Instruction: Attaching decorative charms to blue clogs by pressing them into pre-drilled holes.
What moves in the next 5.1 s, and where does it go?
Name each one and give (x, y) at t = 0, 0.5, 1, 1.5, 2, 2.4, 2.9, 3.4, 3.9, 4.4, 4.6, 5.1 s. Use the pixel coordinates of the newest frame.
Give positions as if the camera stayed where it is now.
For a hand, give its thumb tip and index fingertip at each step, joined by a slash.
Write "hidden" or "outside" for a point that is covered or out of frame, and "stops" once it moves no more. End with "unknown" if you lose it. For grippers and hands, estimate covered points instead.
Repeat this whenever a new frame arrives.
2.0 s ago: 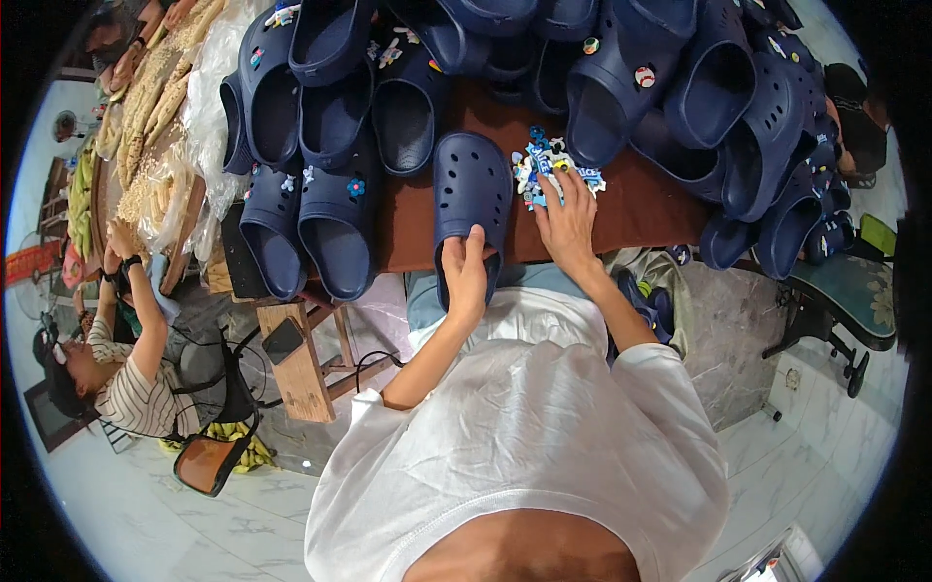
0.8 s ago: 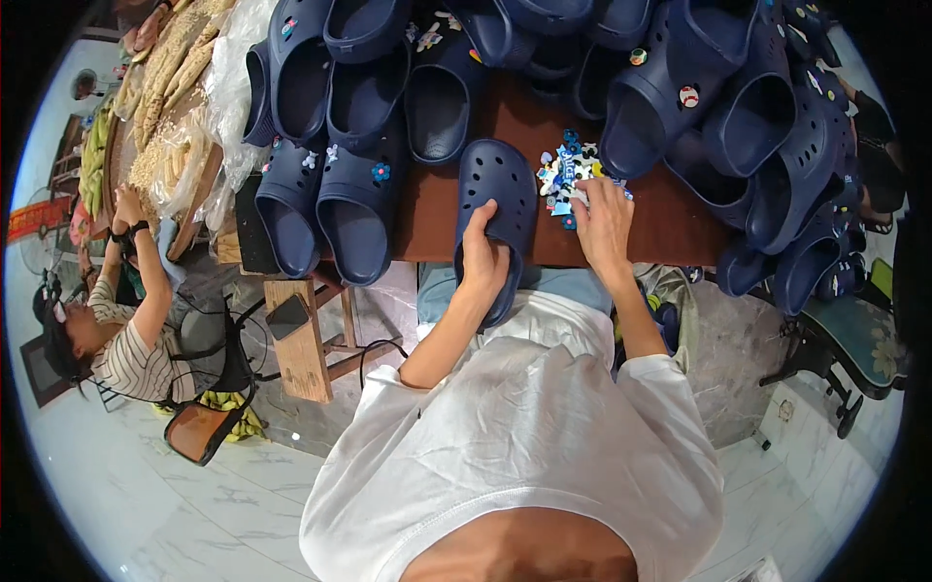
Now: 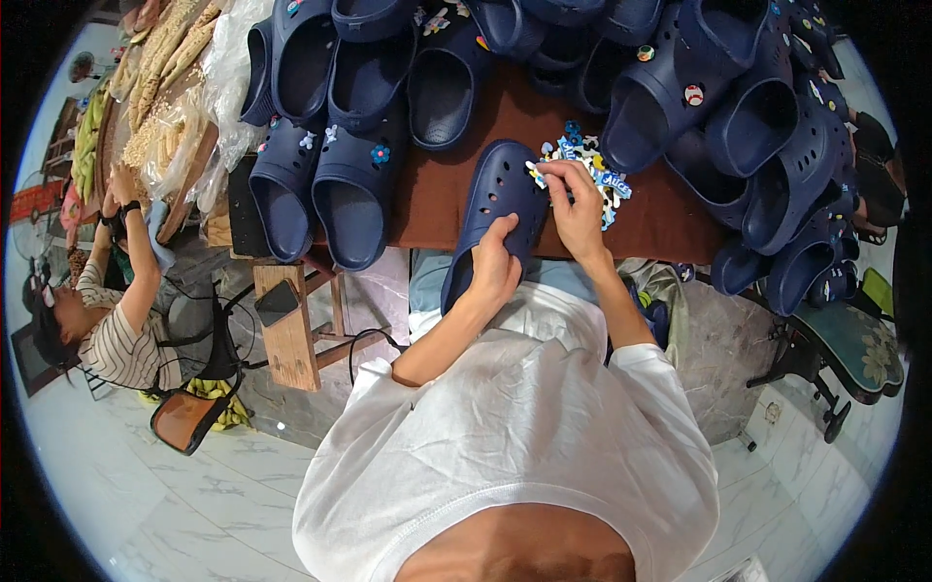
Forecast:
white long-eared character charm: (536, 175) (532, 176) (540, 185) (531, 180) (526, 181) (527, 180) (530, 183) (529, 192) (517, 166) (517, 163) stops
left hand: (515, 218)/(512, 201) (517, 223)/(516, 205) (525, 234)/(521, 216) (519, 231)/(520, 214) (518, 233)/(524, 214) (507, 233)/(515, 210) (504, 230)/(513, 206) (503, 237)/(512, 221) (498, 217)/(502, 200) (516, 222)/(512, 207) (514, 218)/(508, 202) (517, 220)/(517, 205)
right hand: (547, 176)/(545, 168) (536, 179)/(540, 156) (542, 187)/(536, 155) (535, 188)/(532, 160) (534, 187)/(536, 172) (541, 190)/(544, 167) (544, 175)/(544, 166) (540, 191)/(542, 182) (577, 202)/(580, 192) (577, 207)/(580, 195) (578, 207)/(583, 199) (534, 218)/(546, 197)

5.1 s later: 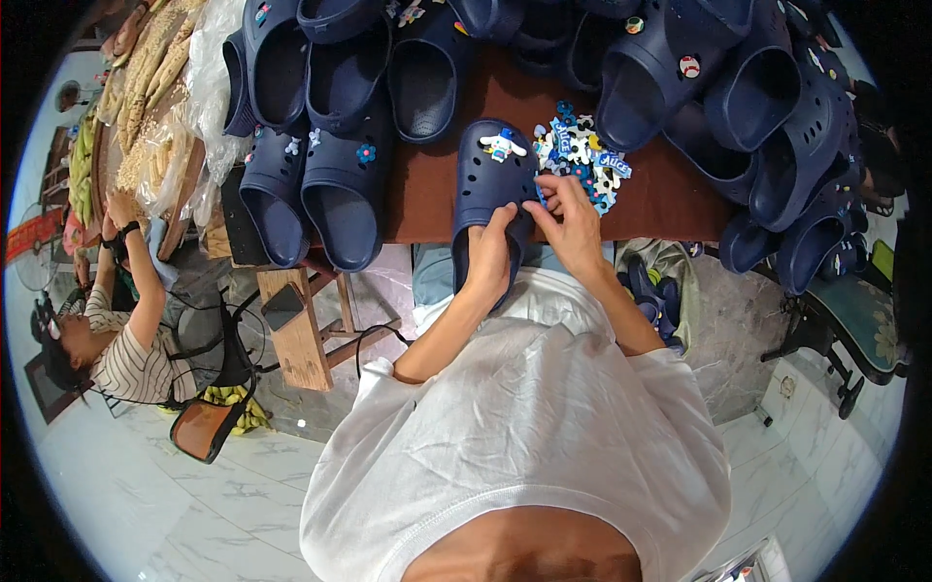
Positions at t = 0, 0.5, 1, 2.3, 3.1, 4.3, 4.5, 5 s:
blue Alice lettering charm: (542, 195) (527, 204) stops
left hand: (511, 208)/(511, 193) (509, 208)/(506, 192) (508, 208)/(508, 198) (524, 214)/(520, 211) (525, 212)/(515, 199) (529, 211)/(508, 201) (514, 209)/(505, 204) (480, 203)/(491, 194)
right hand: (529, 205)/(540, 182) (535, 205)/(527, 184) (532, 206)/(542, 202) (526, 202)/(532, 206) (500, 155)/(515, 130) (617, 192)/(618, 184) (613, 205)/(614, 197) (569, 209)/(570, 191)

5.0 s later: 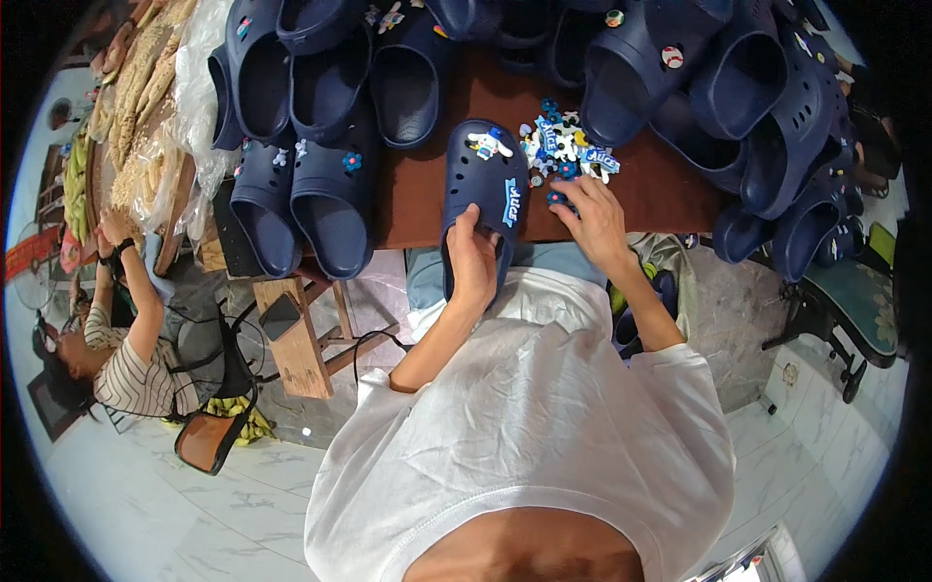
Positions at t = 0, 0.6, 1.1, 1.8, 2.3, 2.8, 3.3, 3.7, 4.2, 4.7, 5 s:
navy blue clog: (484, 201) (484, 200) (479, 212) (481, 216) (479, 214) (482, 221) (481, 225) (483, 222) (487, 210) stops
white long-eared character charm: (489, 143) (493, 146) hidden hidden hidden hidden (526, 178) (517, 176) (504, 166) (514, 166) (516, 166)
blue Alice lettering charm: (511, 201) (515, 204) (526, 220) (531, 224) (526, 223) (529, 234) (526, 238) (517, 243) (508, 228) stops
blue flower charm: (555, 198) (545, 190) (500, 174) (513, 175) (505, 170) (506, 180) (498, 181) (491, 187) (474, 176) (485, 174) (487, 173)
left hand: (468, 204)/(479, 194) (456, 195)/(475, 177) (484, 205)/(495, 190) (497, 212)/(502, 194) (487, 208)/(496, 195) (481, 211)/(501, 198) (502, 219)/(505, 202) (485, 223)/(493, 207) (462, 207)/(477, 193) stops
right hand: (559, 207)/(559, 188) (549, 194)/(551, 182) (507, 175)/(505, 162) (518, 172)/(522, 159) (513, 175)/(515, 160) (515, 186)/(509, 168) (503, 186)/(507, 169) (528, 176)/(528, 163) (591, 160)/(595, 146) (576, 150)/(585, 138) (582, 150)/(587, 139)

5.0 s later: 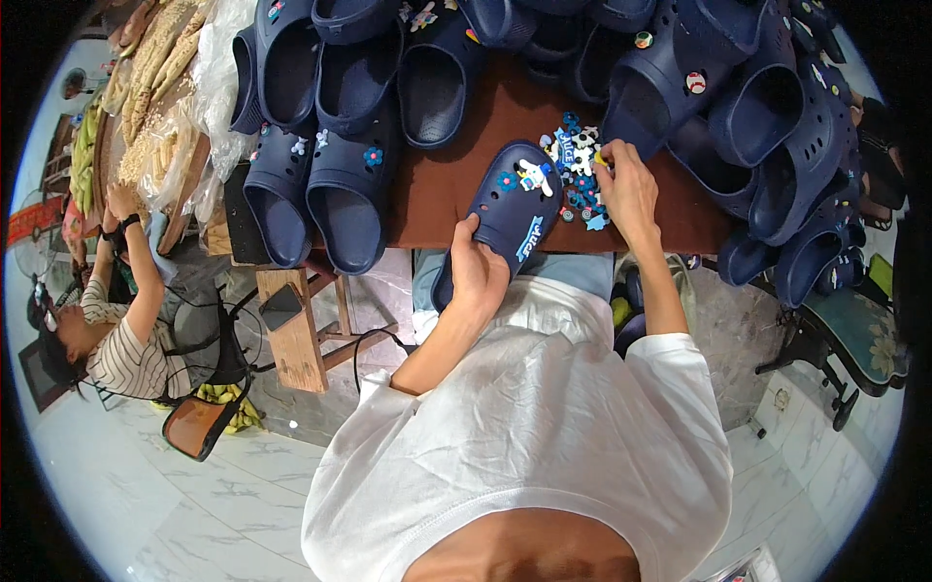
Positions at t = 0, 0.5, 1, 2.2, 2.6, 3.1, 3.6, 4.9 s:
yellow tennis ball charm: (600, 157) (532, 206) (500, 204) (500, 196) (502, 201) (504, 203) (510, 203) (484, 199)
left hand: (474, 213)/(494, 202) (487, 215)/(505, 207) (486, 204)/(508, 210) (501, 200)/(513, 199) (503, 205)/(513, 205) (505, 202)/(515, 204) (503, 196)/(513, 197) (478, 194)/(495, 190)
right hand: (598, 165)/(605, 155) (544, 204)/(533, 194) (508, 201)/(499, 189) (515, 195)/(506, 185) (517, 201)/(504, 188) (518, 206)/(505, 193) (533, 196)/(520, 181) (495, 207)/(486, 198)

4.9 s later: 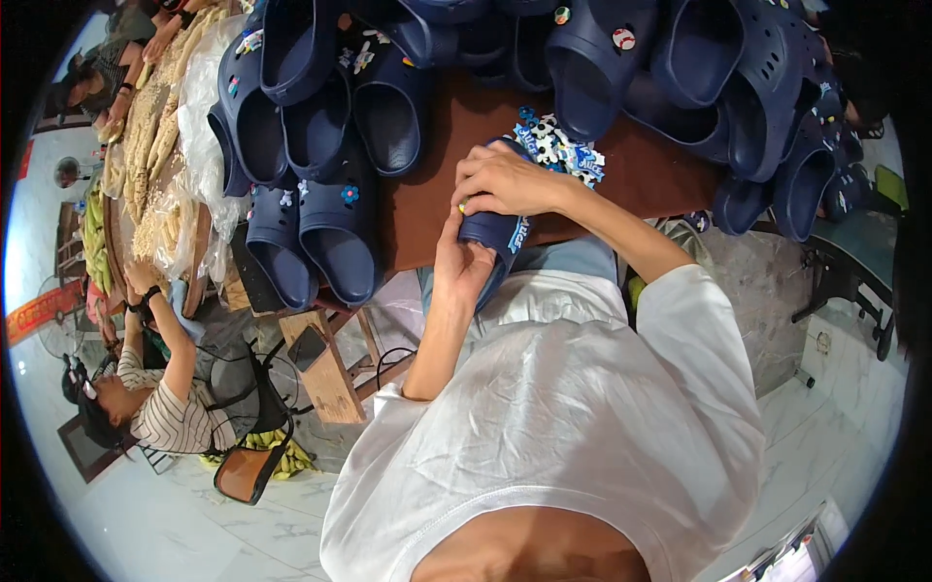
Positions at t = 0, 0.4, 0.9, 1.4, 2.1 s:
navy blue clog: (488, 226) (496, 229) (497, 241) (499, 231) (482, 179)
blue Alice lettering charm: (518, 234) (523, 238) (530, 242) (530, 239) (512, 205)
yellow tennis ball charm: (463, 208) (470, 209) (476, 214) (481, 211) (444, 188)
left hand: (457, 205)/(474, 197) (463, 210)/(477, 202) (471, 215)/(485, 207) (467, 203)/(488, 198) (433, 182)/(464, 170)
right hand: (473, 214)/(464, 207) (478, 215)/(465, 211) (480, 217)/(473, 211) (486, 196)/(466, 200) (527, 243)/(534, 197)

